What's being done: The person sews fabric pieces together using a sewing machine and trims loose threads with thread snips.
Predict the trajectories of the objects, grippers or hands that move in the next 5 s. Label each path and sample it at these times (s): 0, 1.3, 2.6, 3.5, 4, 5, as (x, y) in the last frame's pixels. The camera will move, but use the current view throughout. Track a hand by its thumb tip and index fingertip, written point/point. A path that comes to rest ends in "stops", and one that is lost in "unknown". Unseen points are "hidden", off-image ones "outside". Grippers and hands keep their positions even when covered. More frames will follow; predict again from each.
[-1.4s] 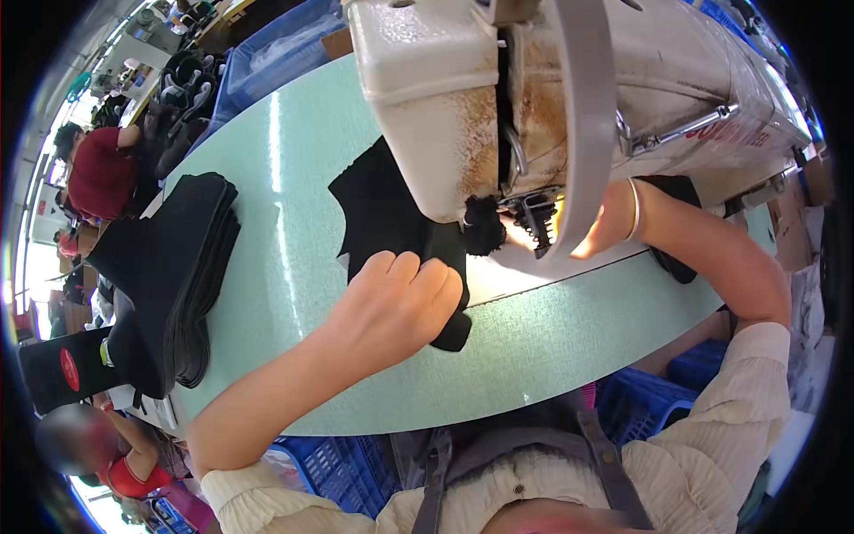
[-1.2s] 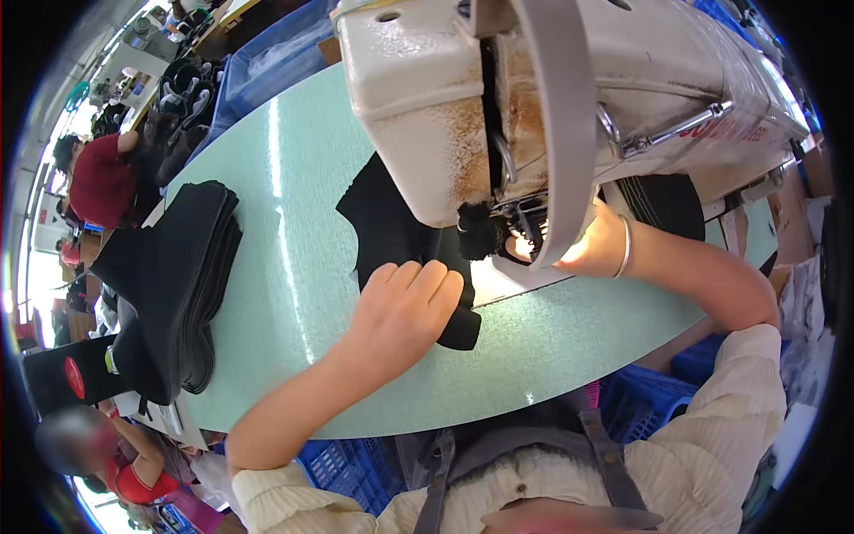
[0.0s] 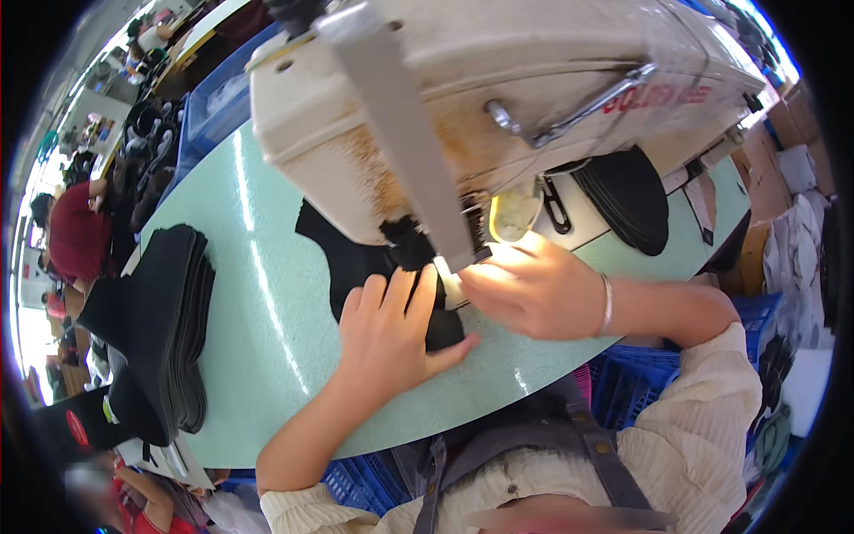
black fabric upper piece: (363, 260) (326, 306) stops
black thread snips: (554, 206) (551, 194) (585, 241) (580, 225) (576, 239) (576, 239)
grey stitched fabric bootie: hidden hidden hidden (225, 254) (347, 408) (347, 453)
left hand: (455, 333)/(429, 277) (521, 241)/(530, 195) (315, 55)/(290, 33) (159, 258)/(201, 244) (250, 417)/(302, 369) (360, 524)/(340, 427)
right hand: (510, 299)/(498, 282) (561, 208)/(571, 196) (528, 133)/(517, 117) (583, 256)/(581, 232) (448, 375)/(394, 366) (377, 377)/(363, 378)

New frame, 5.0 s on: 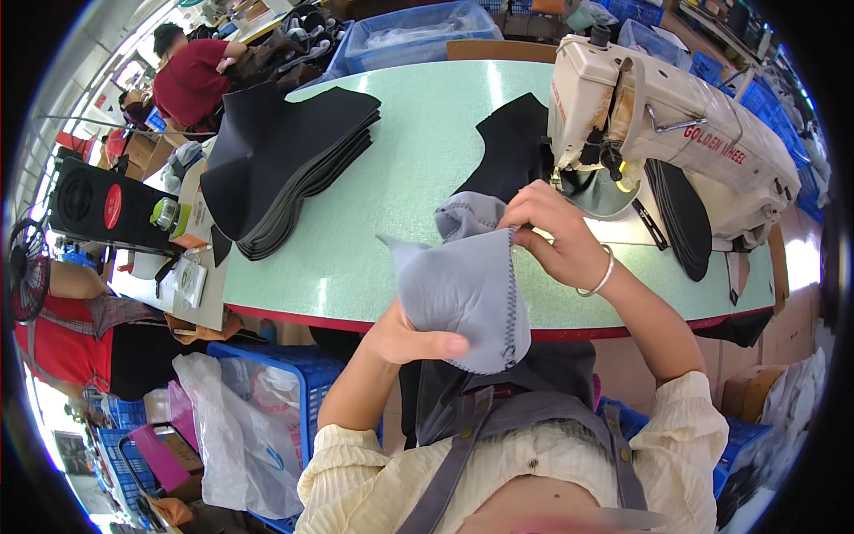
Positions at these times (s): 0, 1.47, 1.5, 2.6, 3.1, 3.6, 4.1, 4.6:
grey stitched fabric bootie: (463, 284) (461, 288) (461, 288) (468, 283) (473, 280) (479, 281) (491, 283) (490, 288)
left hand: (451, 344)/(473, 257) (480, 320)/(481, 260) (479, 318)/(481, 260) (487, 307)/(480, 252) (494, 318)/(479, 253) (498, 313)/(488, 254) (501, 313)/(494, 256) (470, 319)/(491, 252)
right hand: (510, 242)/(509, 230) (495, 249)/(492, 241) (495, 249)/(492, 242) (543, 292)/(540, 265) (552, 297)/(559, 280) (559, 293)/(565, 287) (568, 305)/(573, 296) (533, 328)/(542, 294)

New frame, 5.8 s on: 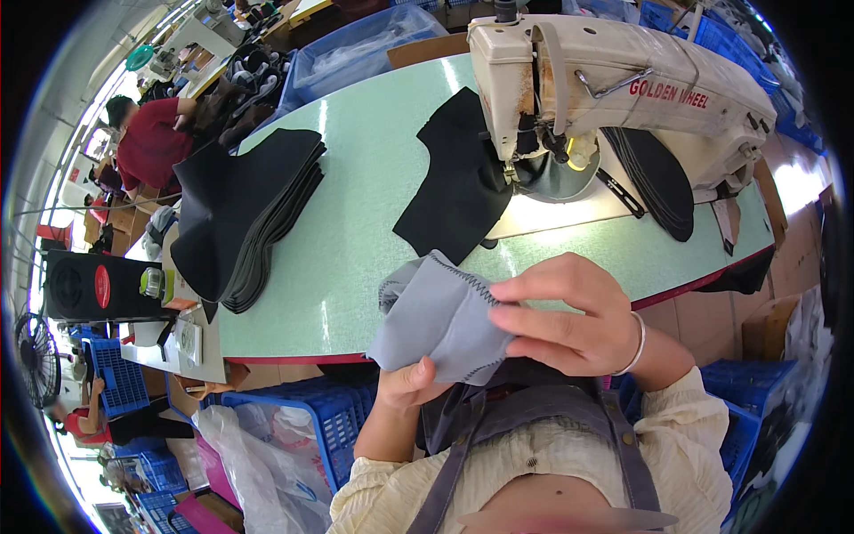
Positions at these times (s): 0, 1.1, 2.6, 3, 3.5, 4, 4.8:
grey stitched fabric bootie: (440, 320) (450, 322) (443, 321) (464, 311) (441, 281) (407, 333) (456, 379)
left hand: (427, 367)/(437, 278) (422, 352)/(452, 292) (488, 346)/(500, 313) (432, 387)/(444, 370) (453, 361)/(450, 316) (425, 307)/(418, 254) (531, 350)/(533, 302)
right hand: (517, 350)/(503, 310) (507, 354)/(493, 311) (514, 296)/(491, 244) (570, 190)/(553, 182) (511, 340)/(505, 258) (482, 397)/(457, 377) (530, 340)/(539, 329)

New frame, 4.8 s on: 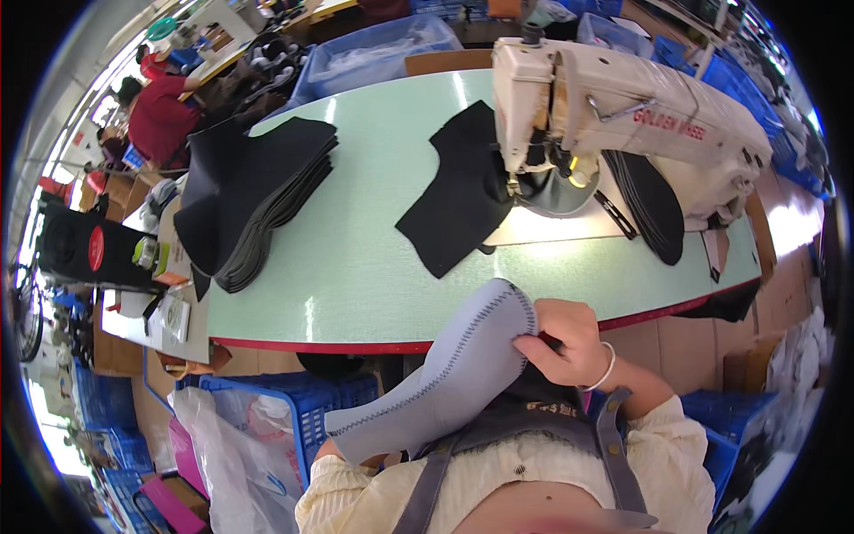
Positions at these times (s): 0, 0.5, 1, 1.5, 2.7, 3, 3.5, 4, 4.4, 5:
black fabric upper piece: (460, 190) (460, 190) (460, 190) (460, 190) (460, 190) (460, 190) (460, 190) (460, 190) (460, 190) (471, 165)
grey stitched fabric bootie: (447, 374) (446, 305) (433, 310) (416, 294) (446, 289) (445, 289) (395, 275) (154, 168) (185, 206) (185, 206)
left hand: (521, 352)/(526, 307) (472, 386)/(484, 345) (406, 416)/(427, 329) (446, 327)/(443, 286) (443, 305)/(460, 270) (454, 314)/(457, 268) (428, 307)/(429, 262) (172, 170)/(163, 171) (168, 252)/(146, 250) (410, 242)/(450, 221)
right hand: (522, 340)/(531, 330) (466, 174)/(492, 200) (434, 162)/(441, 184) (453, 229)/(466, 250) (494, 287)/(484, 326) (497, 303)/(511, 336) (500, 299)/(502, 325) (521, 307)/(523, 320) (552, 308)/(552, 315) (584, 206)/(568, 193)

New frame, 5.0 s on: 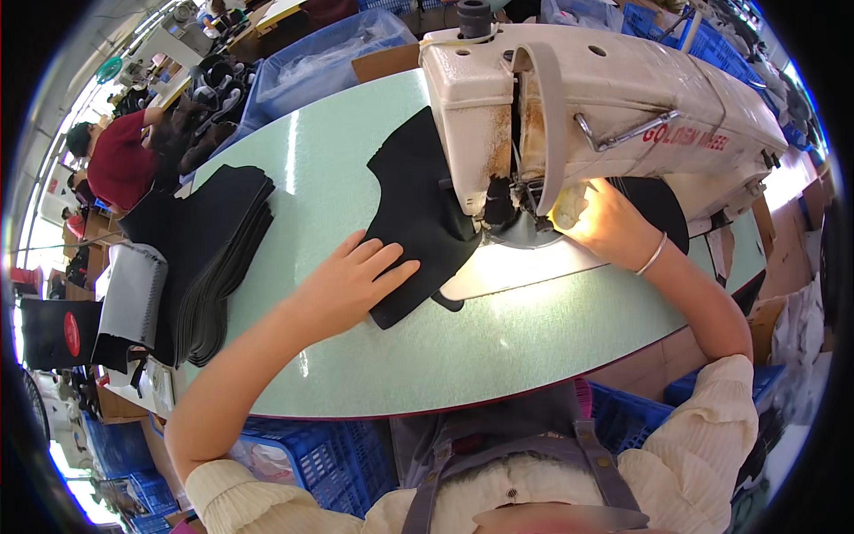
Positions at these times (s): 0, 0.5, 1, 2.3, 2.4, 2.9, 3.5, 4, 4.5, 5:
black fabric upper piece: (418, 214) (426, 210) (432, 218) (431, 209) (431, 210) (426, 201) (425, 202) (427, 203) (425, 185) (423, 173)
black fabric sole piece: (527, 231) (513, 238) (513, 257) (501, 262) (502, 265) (500, 253) (501, 251) (501, 249) (498, 240) (498, 241)
left hand: (368, 295)/(409, 266) (437, 288)/(467, 262) (447, 290)/(470, 256) (461, 293)/(479, 270) (463, 296)/(480, 273) (469, 288)/(479, 269) (463, 296)/(480, 274) (462, 295)/(483, 270) (466, 278)/(478, 259) (470, 268)/(477, 252)
right hand: (569, 227)/(549, 214) (547, 255)/(518, 252) (537, 270)/(534, 259) (523, 282)/(506, 260) (524, 284)/(507, 263) (526, 273)/(509, 250) (524, 275)/(518, 257) (526, 278)/(523, 264) (524, 274)/(507, 247) (518, 276)/(503, 248)

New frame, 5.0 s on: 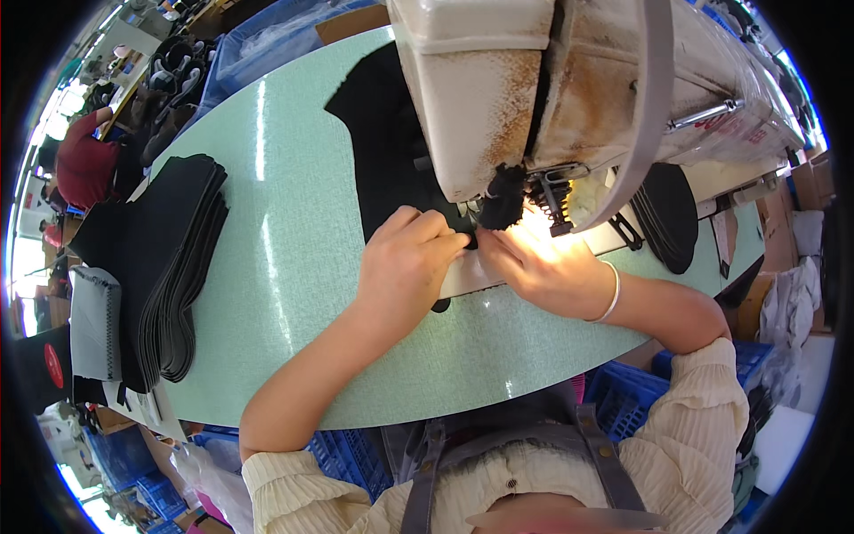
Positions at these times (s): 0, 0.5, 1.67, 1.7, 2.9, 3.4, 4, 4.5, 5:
black fabric upper piece: (394, 150) (404, 175) (407, 171) (407, 170) (411, 163) (415, 166) (421, 197) (425, 201) (415, 177)
black fabric sole piece: (488, 227) hidden (490, 226) (489, 226) hidden (482, 226) (512, 246) (489, 250) hidden
left hand: (455, 256)/(462, 238) (444, 255)/(458, 245) (435, 246)/(450, 236) (434, 245)/(450, 235) (420, 256)/(424, 257) (445, 263)/(444, 265) (425, 277)/(431, 277) (441, 275)/(455, 259) (437, 258)/(454, 233)
right hand: (511, 264)/(493, 234) (533, 241)/(525, 233) (516, 273)/(502, 252) (515, 274)/(500, 252) (516, 233)/(518, 213) (511, 255)/(491, 236) (541, 247)/(536, 237) (522, 264)/(500, 240) (520, 247)/(506, 231)

